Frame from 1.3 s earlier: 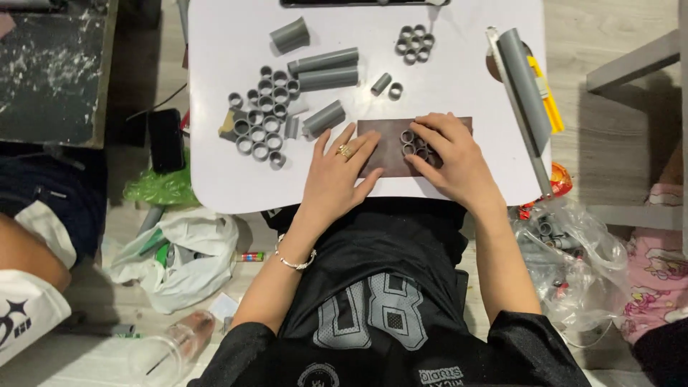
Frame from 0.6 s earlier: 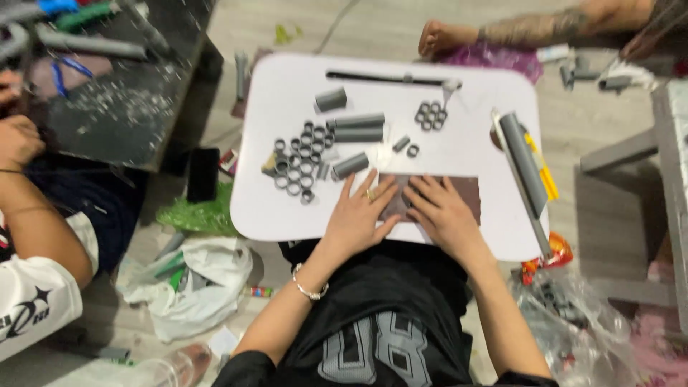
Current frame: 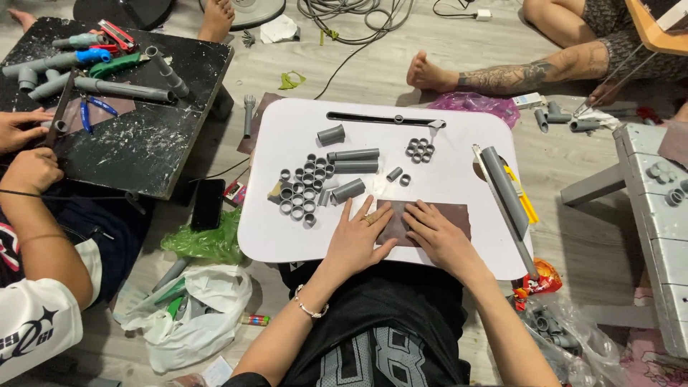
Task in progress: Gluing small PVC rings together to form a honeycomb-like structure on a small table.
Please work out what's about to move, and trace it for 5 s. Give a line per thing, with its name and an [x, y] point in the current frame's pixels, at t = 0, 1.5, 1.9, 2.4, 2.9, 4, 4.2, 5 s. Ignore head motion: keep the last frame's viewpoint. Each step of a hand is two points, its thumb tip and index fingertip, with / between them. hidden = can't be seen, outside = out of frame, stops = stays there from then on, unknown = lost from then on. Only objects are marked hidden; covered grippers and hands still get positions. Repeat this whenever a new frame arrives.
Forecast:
flower-shaped cluster of grey PVC rings: [419, 224] [425, 219] [427, 220] [429, 225] [431, 226] [429, 227] [414, 231] [421, 239]
right hand: [409, 232]/[399, 210] [416, 232]/[408, 210] [416, 232]/[408, 212] [419, 237]/[410, 219] [421, 239]/[413, 222] [419, 238]/[412, 222] [402, 245]/[395, 228] [411, 257]/[405, 240]

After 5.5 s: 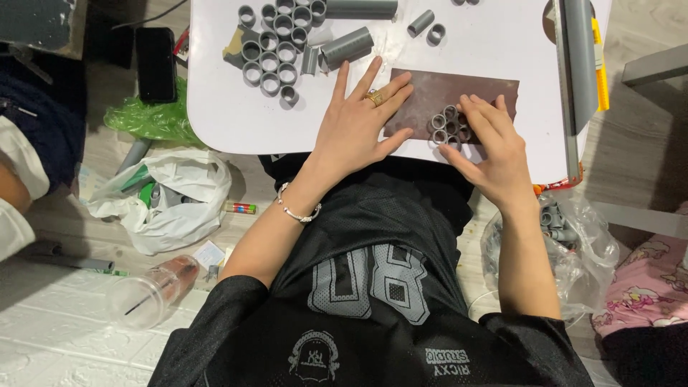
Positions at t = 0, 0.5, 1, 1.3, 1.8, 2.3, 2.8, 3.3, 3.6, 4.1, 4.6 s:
flower-shaped cluster of grey PVC rings: [451, 126] [487, 137] [467, 107] [453, 111] [472, 106] [469, 108] [464, 105] [479, 105] [463, 106] [465, 108] [471, 103]
left hand: [408, 131]/[407, 87] [408, 131]/[405, 89] [408, 130]/[404, 87] [408, 131]/[404, 88] [408, 130]/[403, 87] [409, 129]/[405, 86] [414, 122]/[410, 77] [415, 120]/[413, 71] stops
right hand: [445, 150]/[457, 104] [511, 149]/[483, 106] [454, 128]/[462, 88] [443, 130]/[454, 90] [458, 124]/[458, 96] [456, 125]/[455, 98] [448, 117]/[449, 89] [463, 109]/[466, 82] [449, 113]/[450, 87] [451, 117]/[452, 87] [457, 108]/[461, 75]

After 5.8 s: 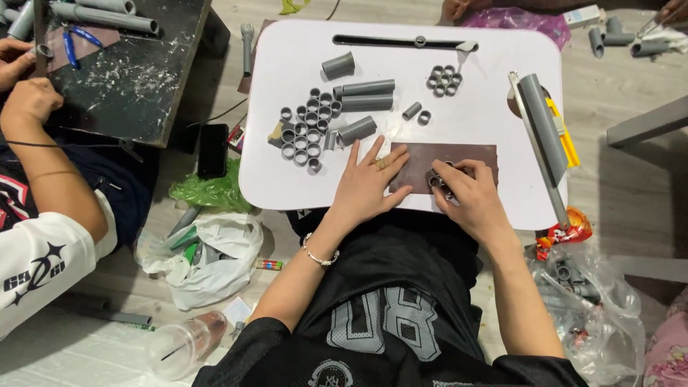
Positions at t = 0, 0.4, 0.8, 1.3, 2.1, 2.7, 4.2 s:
flower-shaped cluster of grey PVC rings: [445, 180] [445, 175] [450, 174] [443, 174] [452, 167] [433, 174] [430, 184]
right hand: [438, 185]/[434, 164] [438, 179]/[436, 158] [440, 178]/[440, 156] [433, 178]/[433, 155] [442, 171]/[443, 148] [424, 181]/[423, 156] [422, 191]/[415, 171]

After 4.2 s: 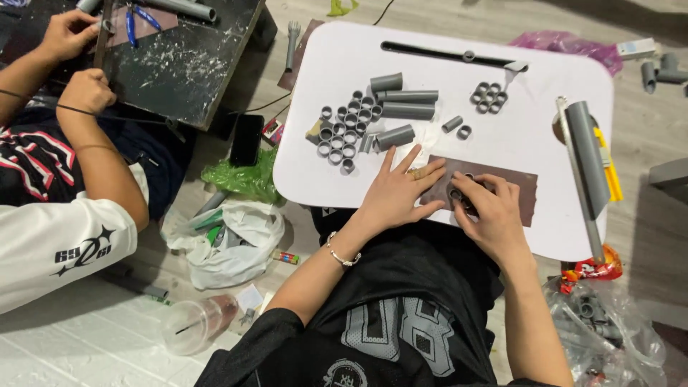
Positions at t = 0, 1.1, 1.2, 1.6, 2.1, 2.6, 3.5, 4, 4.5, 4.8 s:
flower-shaped cluster of grey PVC rings: [466, 193] [506, 195] [511, 196] [481, 197] [481, 200] [459, 213] [448, 213] [459, 209] stops
left hand: [442, 206]/[445, 168] [472, 209]/[475, 167] [469, 213]/[473, 173] [444, 208]/[447, 171] [441, 210]/[441, 176] [436, 210]/[438, 178] [419, 207]/[437, 181] stops
right hand: [456, 200]/[452, 179] [506, 204]/[503, 184] [507, 208]/[504, 185] [474, 203]/[472, 178] [473, 205]/[471, 181] [454, 221]/[447, 196] [442, 222]/[435, 198] [454, 221]/[456, 196] [445, 218]/[459, 199] [440, 220]/[462, 196]

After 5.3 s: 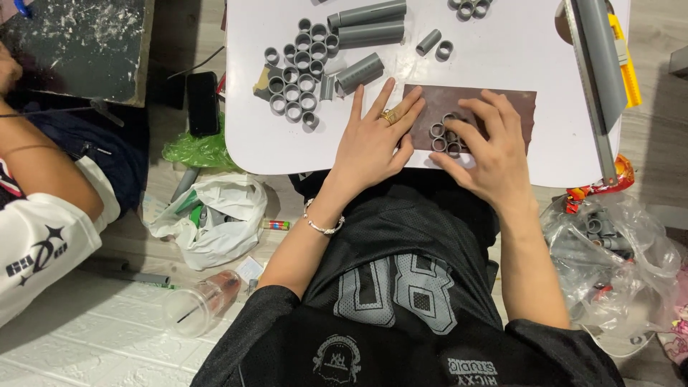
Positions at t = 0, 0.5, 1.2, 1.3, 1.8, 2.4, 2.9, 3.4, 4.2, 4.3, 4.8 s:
flower-shaped cluster of grey PVC rings: [450, 134] [457, 141] [447, 172] [447, 178] [446, 185] [444, 188] [434, 180] [424, 136] [424, 121] stops
left hand: [404, 137]/[420, 101] [420, 139]/[421, 111] [433, 176]/[439, 159] [432, 177]/[438, 163] [434, 185]/[439, 178] [431, 224]/[432, 168] [433, 213]/[426, 155] [427, 164]/[413, 112] [419, 134]/[423, 95] [420, 135]/[423, 100] [414, 133]/[415, 111]
right hand: [427, 151]/[449, 122] [435, 149]/[462, 113] [447, 169]/[455, 159] [449, 174]/[454, 166] [445, 182]/[443, 178] [439, 194]/[450, 185] [436, 184]/[468, 145] [430, 149]/[422, 159] [429, 134]/[426, 141] [430, 133]/[424, 132] [435, 132]/[434, 112]

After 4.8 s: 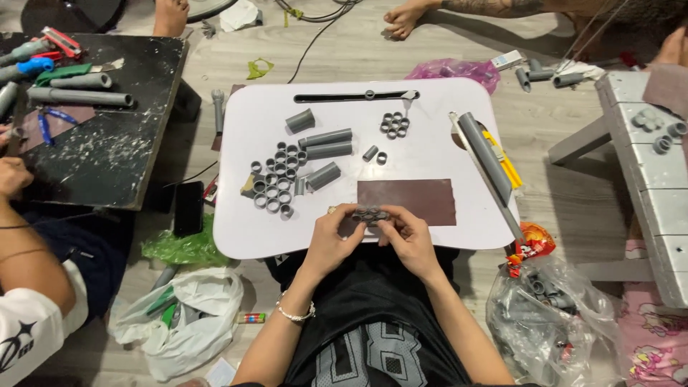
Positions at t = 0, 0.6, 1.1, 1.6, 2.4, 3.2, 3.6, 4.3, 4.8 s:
flower-shaped cluster of grey PVC rings: [371, 215] [370, 211] [375, 214] [375, 215] [373, 215] [375, 220] [375, 218] [378, 230] [394, 214]
left hand: [365, 225]/[363, 210] [364, 219]/[360, 197] [367, 223]/[366, 202] [366, 227]/[371, 205] [363, 225]/[365, 202] [368, 228]/[371, 210] [367, 226]/[369, 217] [375, 233]/[374, 220] [381, 229]/[378, 207]
right hand: [381, 224]/[377, 211] [386, 219]/[382, 208] [387, 218]/[383, 210] [389, 216]/[382, 211] [388, 218]/[382, 212] [390, 219]/[387, 215] [388, 226]/[386, 218] [389, 238]/[385, 229] [394, 224]/[395, 212]

